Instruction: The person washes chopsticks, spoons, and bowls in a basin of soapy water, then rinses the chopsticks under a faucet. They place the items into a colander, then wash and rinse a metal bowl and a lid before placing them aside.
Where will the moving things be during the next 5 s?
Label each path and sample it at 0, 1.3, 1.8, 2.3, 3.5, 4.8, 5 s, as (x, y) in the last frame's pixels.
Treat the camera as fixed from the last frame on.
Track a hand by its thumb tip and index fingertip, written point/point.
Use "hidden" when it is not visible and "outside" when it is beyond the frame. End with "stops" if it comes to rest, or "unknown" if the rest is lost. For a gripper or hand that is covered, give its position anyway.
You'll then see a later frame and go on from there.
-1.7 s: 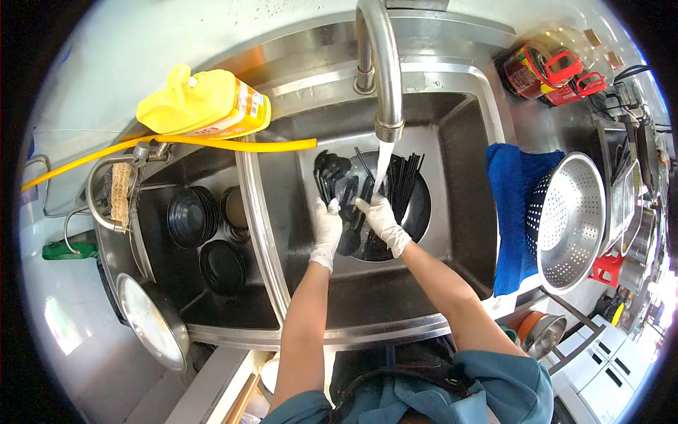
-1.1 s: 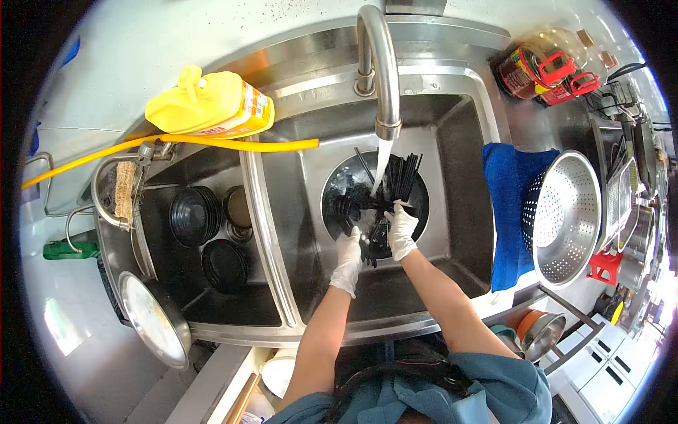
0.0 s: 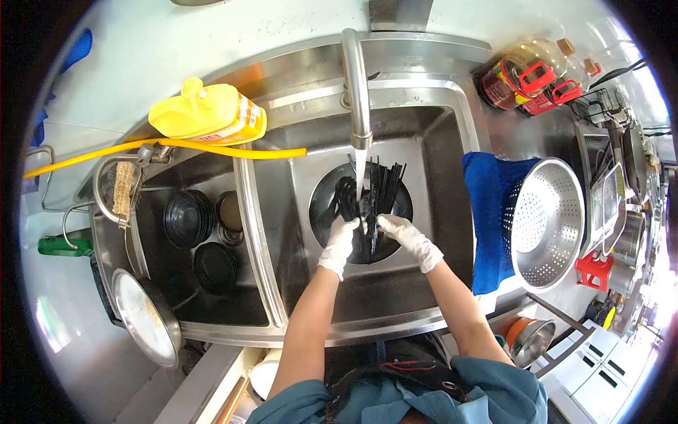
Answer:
large bunch of black spoons: (347, 201) (356, 186) (382, 209) (429, 206) (546, 210) (542, 219) (542, 220)
left hand: (360, 219)/(361, 214) (372, 228)/(377, 230) (382, 256)/(379, 249) (411, 249)/(420, 239) (387, 251)/(382, 247) (368, 256)/(366, 259) (368, 256)/(366, 260)
right hand: (377, 222)/(374, 220) (348, 175)/(340, 180) (363, 234)/(376, 233) (411, 237)/(415, 226) (528, 226)/(536, 221) (545, 223)/(543, 222) (546, 223)/(542, 225)

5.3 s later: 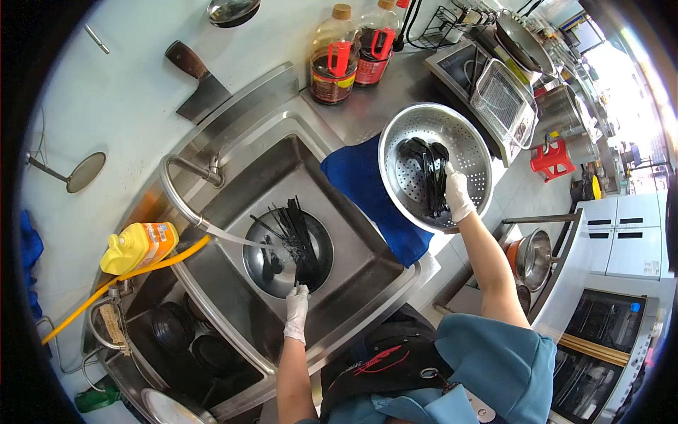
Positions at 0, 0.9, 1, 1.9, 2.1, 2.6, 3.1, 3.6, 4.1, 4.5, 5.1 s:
small bunch of black spoons: hidden hidden hidden hidden hidden hidden hidden hidden (259, 272) (302, 293) (281, 291)
bundle of black chopsticks: (300, 240) (300, 240) (300, 240) (300, 240) (292, 243) (272, 265) (277, 277) (276, 275) (243, 262) (243, 262) (261, 261)
left hand: (305, 285)/(307, 289) (275, 267)/(269, 267) (281, 267)/(275, 266) (273, 253)/(268, 251) (279, 231)/(264, 229) (264, 259)/(261, 258) (271, 271)/(268, 273) (273, 273)/(277, 279) (254, 267)/(249, 267) (286, 279)/(292, 281) (280, 285)/(278, 281)
right hand: (445, 163)/(439, 172) (297, 246)/(299, 239) (279, 227)/(280, 222) (283, 218)/(288, 218) (293, 238)/(295, 223) (296, 232)/(302, 229) (289, 229)/(295, 227) (275, 237)/(279, 233) (271, 273)/(267, 269) (283, 246)/(273, 247) (294, 248)/(293, 246)

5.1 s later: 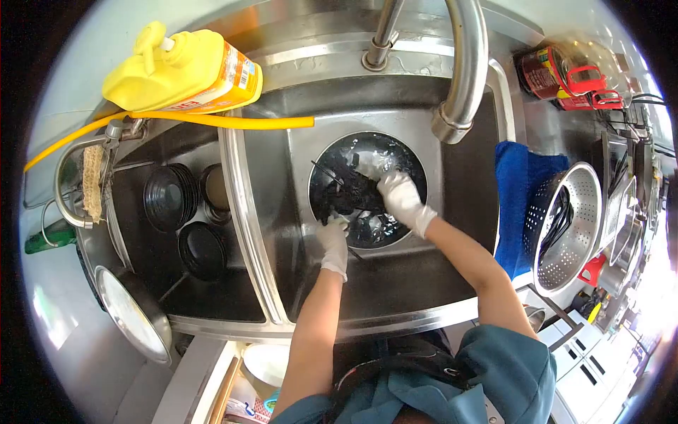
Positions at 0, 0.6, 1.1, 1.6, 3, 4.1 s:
small bunch of black spoons: (333, 226) (318, 221) (330, 225) (324, 206) (312, 209) (303, 207)
left hand: (335, 219)/(335, 213) (317, 214)/(316, 213) (326, 221)/(331, 222) (329, 205)/(327, 199) (316, 208)/(317, 209) (313, 209)/(314, 210)
right hand: (387, 194)/(385, 190) (370, 215)/(359, 194) (355, 216)/(353, 211) (332, 214)/(335, 212) (337, 190)/(340, 187) (385, 174)/(384, 169)

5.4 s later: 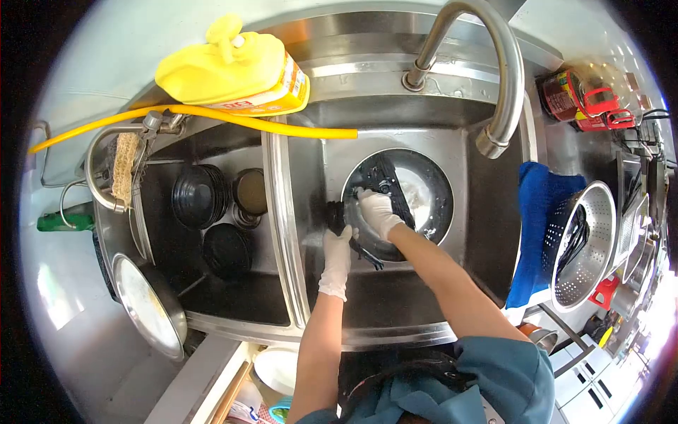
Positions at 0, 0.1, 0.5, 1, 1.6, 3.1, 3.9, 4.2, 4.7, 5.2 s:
large bunch of black spoons: (574, 235) (574, 235) (574, 235) (574, 235) (574, 235) (574, 250) (579, 251) (579, 248) (577, 247) (573, 241)
small bunch of black spoons: (339, 222) (335, 222) (336, 218) (383, 209) (421, 218) (555, 201) (582, 207) (574, 210) (576, 217) (564, 225)
left hand: (351, 227)/(349, 222) (347, 228)/(345, 224) (349, 227)/(346, 218) (403, 229)/(401, 213) (440, 233)/(435, 217) (565, 225)/(559, 220) (590, 226)/(592, 218) (584, 223)/(582, 216) (584, 239)/(585, 222) (593, 235)/(595, 222)
right hand: (361, 202)/(364, 201) (358, 205)/(359, 204) (384, 203)/(384, 204) (411, 205)/(407, 209) (440, 279)/(459, 250) (575, 269)/(571, 272) (582, 270)/(588, 270) (571, 269)/(577, 267) (565, 273)/(572, 272) (585, 281)/(590, 279)

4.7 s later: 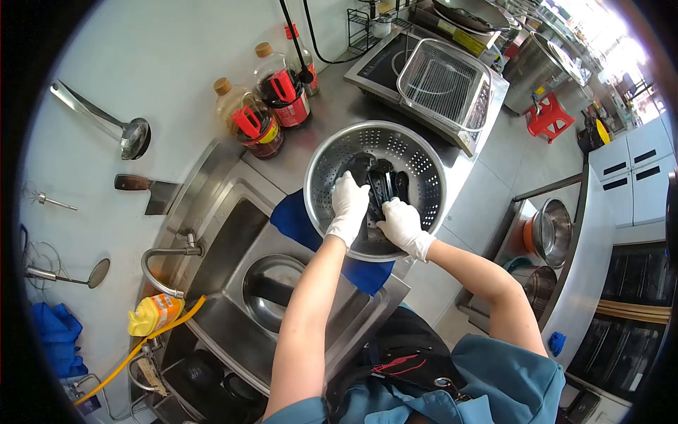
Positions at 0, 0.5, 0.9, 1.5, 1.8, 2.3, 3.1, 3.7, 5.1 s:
small bunch of black spoons: (358, 175) (349, 193) stops
bundle of black chopsticks: (275, 291) (275, 291) (275, 291) (279, 296) (273, 297) (281, 298) (285, 295) (278, 291) (203, 356)
left hand: (364, 186)/(352, 177) (312, 208)/(303, 200) (259, 310)/(259, 313) (263, 295)/(267, 291) (259, 298)/(269, 289) (266, 294)/(268, 295) (273, 298)/(274, 296) (263, 291)/(264, 287) (203, 350)/(201, 350)
right hand: (382, 224)/(389, 215) (378, 220)/(384, 210) (280, 294)/(275, 284) (259, 281)/(265, 281) (259, 291)/(260, 286) (268, 300)/(267, 288) (279, 282)/(282, 276) (270, 282)/(269, 274) (256, 331)/(249, 316)

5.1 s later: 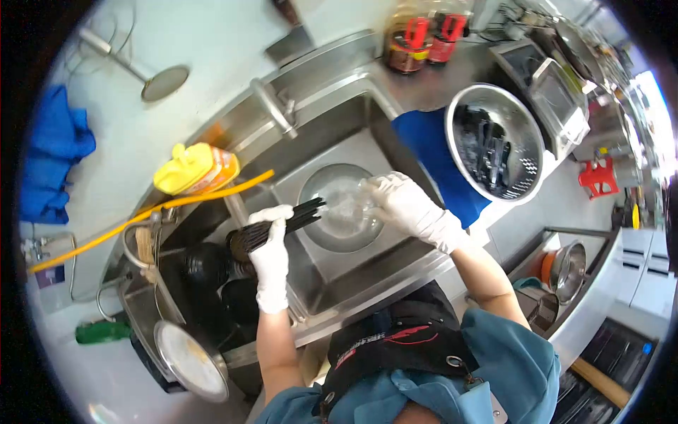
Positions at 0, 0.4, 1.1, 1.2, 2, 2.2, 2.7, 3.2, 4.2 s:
bundle of black chopsticks: (280, 224) (309, 227) (368, 204) (366, 203) (325, 210) (323, 211) (375, 175) (495, 145) (492, 158)
rectangular wire mesh basket: (559, 102) (559, 102) (552, 96) (556, 96) (494, 143) stops
left hand: (281, 216)/(281, 214) (313, 220)/(313, 218) (384, 195)/(382, 191) (385, 192)/(384, 189) (335, 199)/(334, 199) (334, 200)/(332, 200) (372, 156)/(375, 153) (480, 171)/(456, 147) (354, 230)/(341, 231)
right hand: (370, 212)/(367, 193) (389, 244)/(382, 233) (566, 140)/(568, 142) (570, 142)/(569, 143) (515, 194)/(510, 191) (524, 196)/(519, 194) (498, 206)/(518, 152) (516, 141)/(515, 135) (396, 213)/(392, 197)

